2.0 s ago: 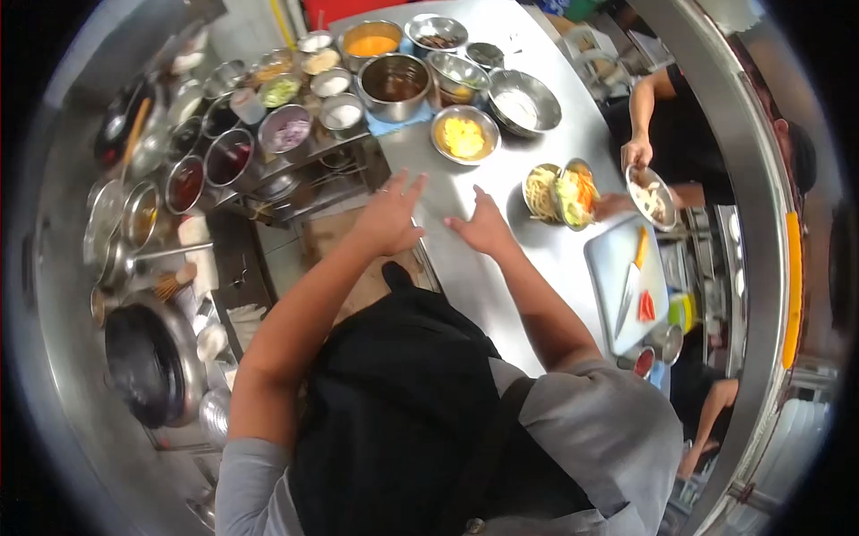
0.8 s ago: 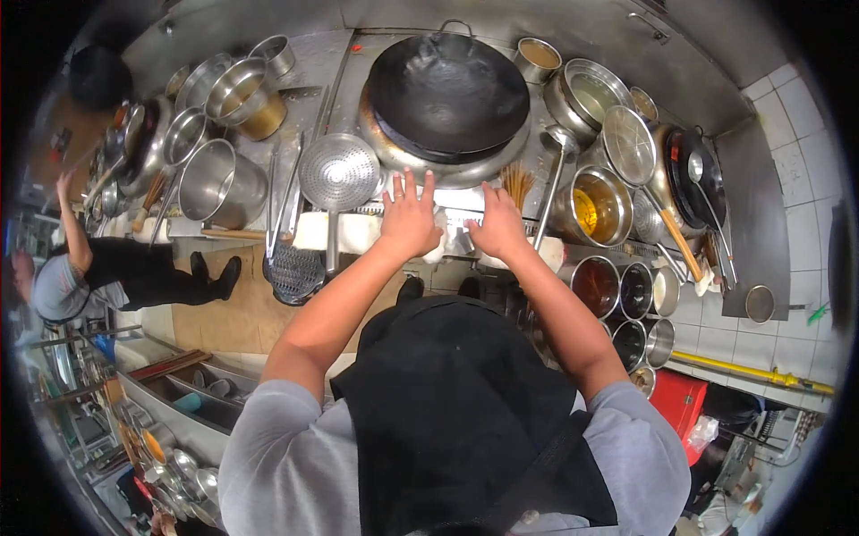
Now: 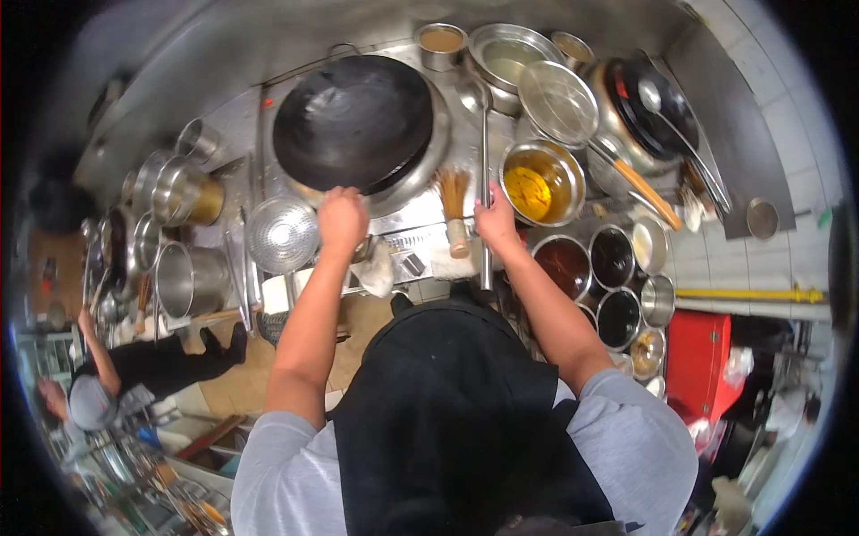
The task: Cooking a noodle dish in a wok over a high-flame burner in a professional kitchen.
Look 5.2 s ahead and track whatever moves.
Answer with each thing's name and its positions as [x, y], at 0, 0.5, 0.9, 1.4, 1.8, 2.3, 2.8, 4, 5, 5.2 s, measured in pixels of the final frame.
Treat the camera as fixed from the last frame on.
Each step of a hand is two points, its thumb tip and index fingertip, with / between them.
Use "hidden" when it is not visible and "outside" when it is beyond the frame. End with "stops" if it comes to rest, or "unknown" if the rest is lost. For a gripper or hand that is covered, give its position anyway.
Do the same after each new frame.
long steel ladle: [485, 154] [564, 234] [564, 243] [482, 213] [437, 146] [397, 193] [539, 301] [585, 498] [582, 501] [587, 464]
handful of chopped red onion: hidden hidden hidden hidden hidden hidden hidden [559, 381] [565, 379] [560, 351]
left hand: [356, 200]/[354, 196] [352, 197]/[352, 195] [356, 197]/[355, 195] [363, 195]/[363, 195] [364, 195]/[365, 195] [358, 198]/[359, 197] [466, 232]/[465, 224] [548, 383]/[554, 387] [570, 385]/[573, 381] [566, 355]/[570, 349]
right hand: [479, 207]/[489, 182] [556, 312]/[568, 273] [570, 315]/[569, 283] [541, 284]/[521, 253] [452, 221]/[458, 179] [432, 256]/[430, 218] [493, 346]/[512, 306] [482, 513]/[516, 499] outside/[524, 514] [512, 534]/[542, 503]

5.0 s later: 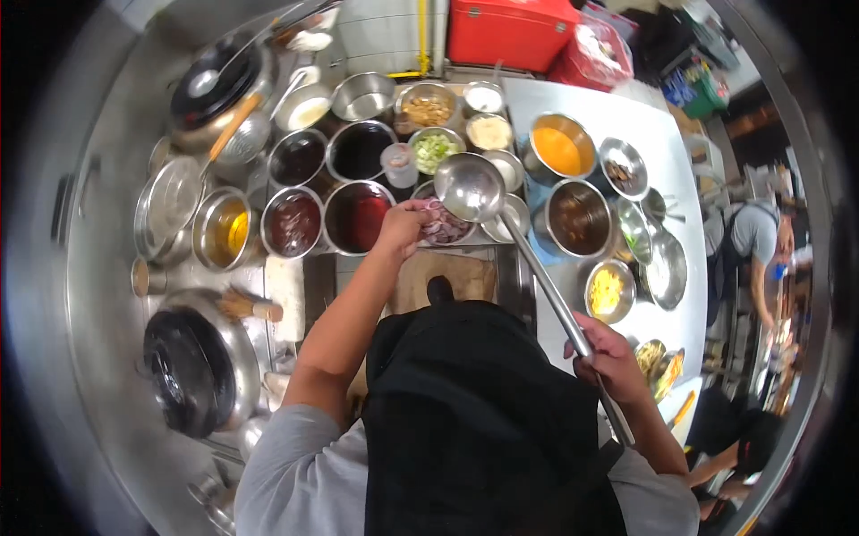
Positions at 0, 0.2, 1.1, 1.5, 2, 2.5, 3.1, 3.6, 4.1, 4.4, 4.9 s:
long steel ladle: [528, 255] [470, 237] [185, 343] [202, 336] [209, 330] [306, 496] [534, 490] [543, 491] [510, 513] [394, 522] [216, 409]
small steel bowl for sliced meat: hidden hidden hidden hidden hidden [612, 438] [612, 438] [613, 438] [574, 485] [467, 529] [244, 457]
handful of chopped red onion: [429, 214] [376, 227] [191, 385] stops
left hand: [434, 210]/[433, 204] [381, 221]/[378, 213] [187, 381]/[175, 376] [204, 393]/[200, 387] [222, 382]/[219, 381] [386, 498]/[385, 504] [590, 427]/[586, 420] [602, 418]/[598, 415] [581, 462]/[585, 455] [482, 517]/[488, 514] [268, 472]/[270, 471]
right hand: [587, 363]/[572, 312] [572, 357]/[543, 297] [240, 329]/[212, 322] [246, 309]/[222, 312] [254, 292]/[229, 301] [281, 414]/[279, 445] [456, 485]/[487, 495] [473, 488]/[503, 496] [442, 479]/[469, 499] [367, 462]/[374, 494] [255, 361]/[234, 379]

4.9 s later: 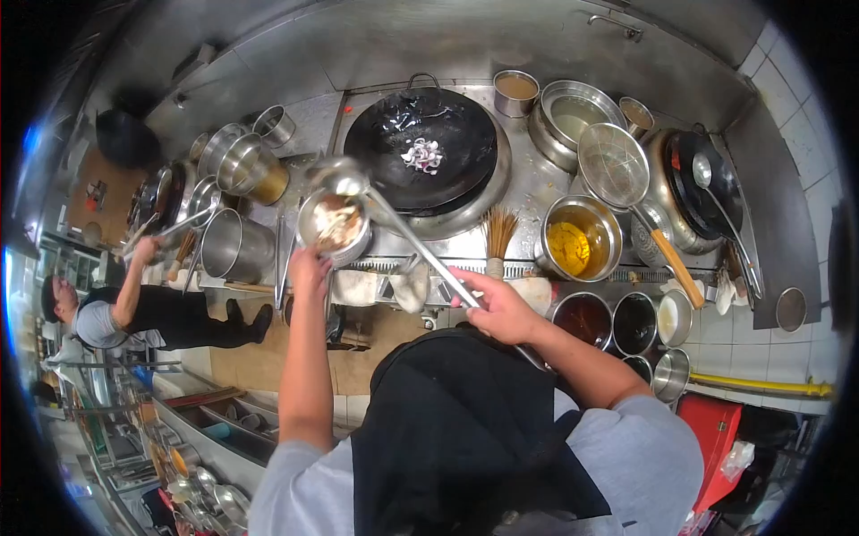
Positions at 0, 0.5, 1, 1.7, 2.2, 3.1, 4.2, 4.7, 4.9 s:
long steel ladle: [409, 239] [476, 180] [455, 190] [614, 35] [607, 55] [495, 191] [541, 158] [606, 112] [606, 119]
small steel bowl for sliced meat: [334, 224] [382, 170] [329, 180] [373, 186] [374, 187] [407, 141] [364, 148] [391, 156] [394, 155]
steel swivel faucet: [613, 24] [613, 24] [613, 24] [615, 18] [631, 41] [617, 53] stops
left hand: [315, 245]/[315, 244] [373, 185]/[367, 187] [317, 198]/[315, 202] [355, 203]/[350, 205] [354, 208]/[349, 210] [397, 155]/[397, 152] [348, 167]/[349, 168] [376, 173]/[375, 174] [379, 172]/[380, 173]
right hand: [472, 314]/[448, 273] [486, 223]/[486, 198] [478, 251]/[480, 217] [617, 70]/[620, 69] [603, 77]/[604, 68] [491, 269]/[508, 237] [546, 178]/[544, 164] [630, 105]/[624, 103] [633, 109]/[621, 108]

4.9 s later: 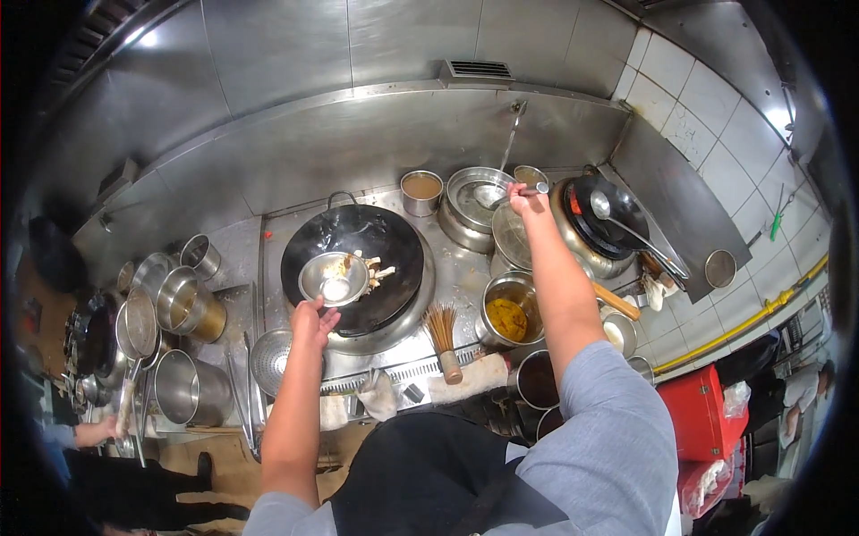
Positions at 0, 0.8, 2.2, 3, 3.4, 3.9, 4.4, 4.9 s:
long steel ladle: [507, 196] [512, 187] [416, 287] [431, 285] [453, 265] [475, 268] [415, 286] [411, 295]
small steel bowl for sliced meat: [333, 279] [338, 281] [347, 284] [317, 283] [301, 283] [301, 318] [315, 327] [317, 342]
left hand: [319, 296]/[320, 297] [324, 297]/[326, 298] [336, 289]/[335, 288] [318, 280]/[313, 283] [299, 309]/[296, 314] [288, 340]/[286, 345] [304, 351]/[301, 356] [313, 367]/[309, 375]
right hand: [529, 179]/[518, 181] [536, 177]/[526, 175] [454, 301]/[434, 291] [440, 302]/[434, 283] [489, 292]/[472, 278] [496, 317]/[493, 289] [438, 332]/[433, 304] [453, 336]/[441, 312]

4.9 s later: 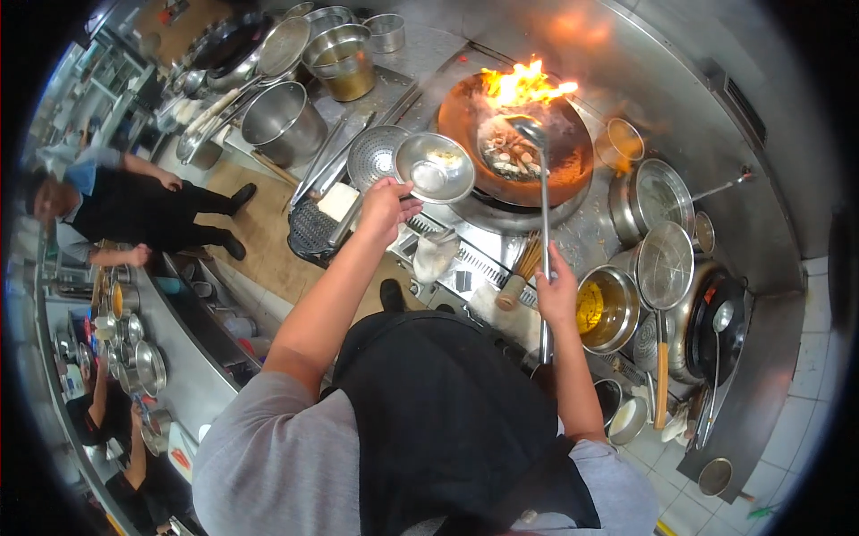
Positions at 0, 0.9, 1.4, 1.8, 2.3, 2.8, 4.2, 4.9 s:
long steel ladle: [545, 208] [248, 316] [212, 405] [200, 394] [218, 389] [254, 324] [540, 200] [547, 192]
small steel bowl for sliced meat: [434, 167] [239, 322] [222, 396] [165, 404] [165, 404] [165, 404] hidden hidden
left hand: [411, 183]/[400, 185] [238, 353]/[240, 361] [227, 425]/[230, 428] [208, 397]/[207, 392] [293, 415]/[289, 413] [253, 341]/[245, 336] [483, 195]/[480, 197] [488, 196]/[484, 199]
right hand: [541, 273]/[552, 245] [334, 340]/[305, 312] [259, 399]/[241, 387] [246, 398]/[227, 383] [251, 385]/[241, 372] [322, 351]/[297, 325] [527, 252]/[542, 227] [517, 234]/[542, 217]

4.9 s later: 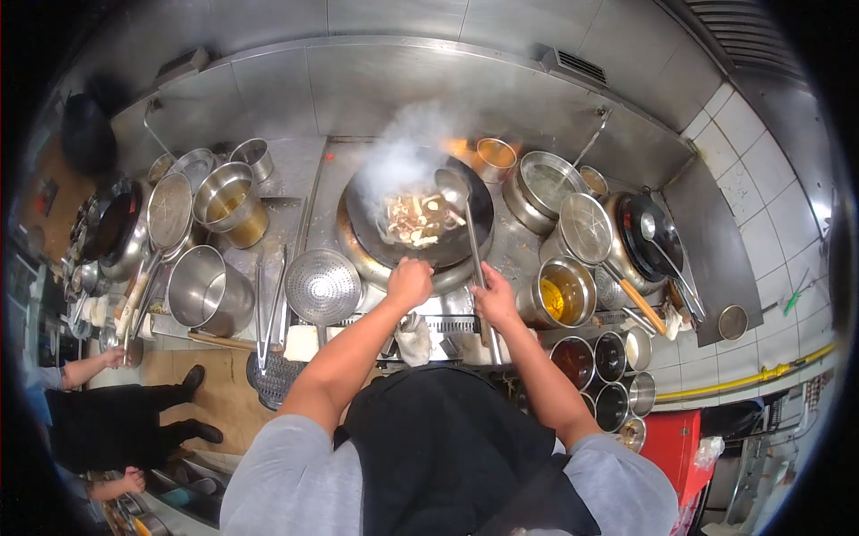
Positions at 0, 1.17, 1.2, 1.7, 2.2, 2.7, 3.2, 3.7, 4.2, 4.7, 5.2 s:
long steel ladle: [472, 241] [434, 253] [435, 252] [472, 237] [446, 231] [468, 256] [470, 262] [497, 297] [603, 416] [598, 415] [610, 412]
large black wok: [417, 206] [421, 210] [422, 212] [427, 209] [421, 210] [417, 208] [419, 209] [426, 220] [444, 220] stops
left hand: [428, 274]/[425, 277] [421, 272]/[418, 275] [421, 274]/[418, 276] [424, 276]/[419, 280] [423, 274]/[420, 278] [424, 273]/[421, 277] [424, 274]/[420, 278] [422, 280]/[417, 265] [559, 386]/[574, 366] [570, 393]/[581, 369] [568, 392]/[581, 371]
right hand: [471, 289]/[480, 263] [456, 295]/[453, 268] [461, 299]/[457, 271] [469, 282]/[475, 259] [454, 272]/[457, 248] [479, 308]/[479, 280] [475, 320]/[483, 293] [491, 364]/[503, 335] [566, 471]/[582, 447] [573, 450]/[584, 433] [589, 456]/[594, 434]

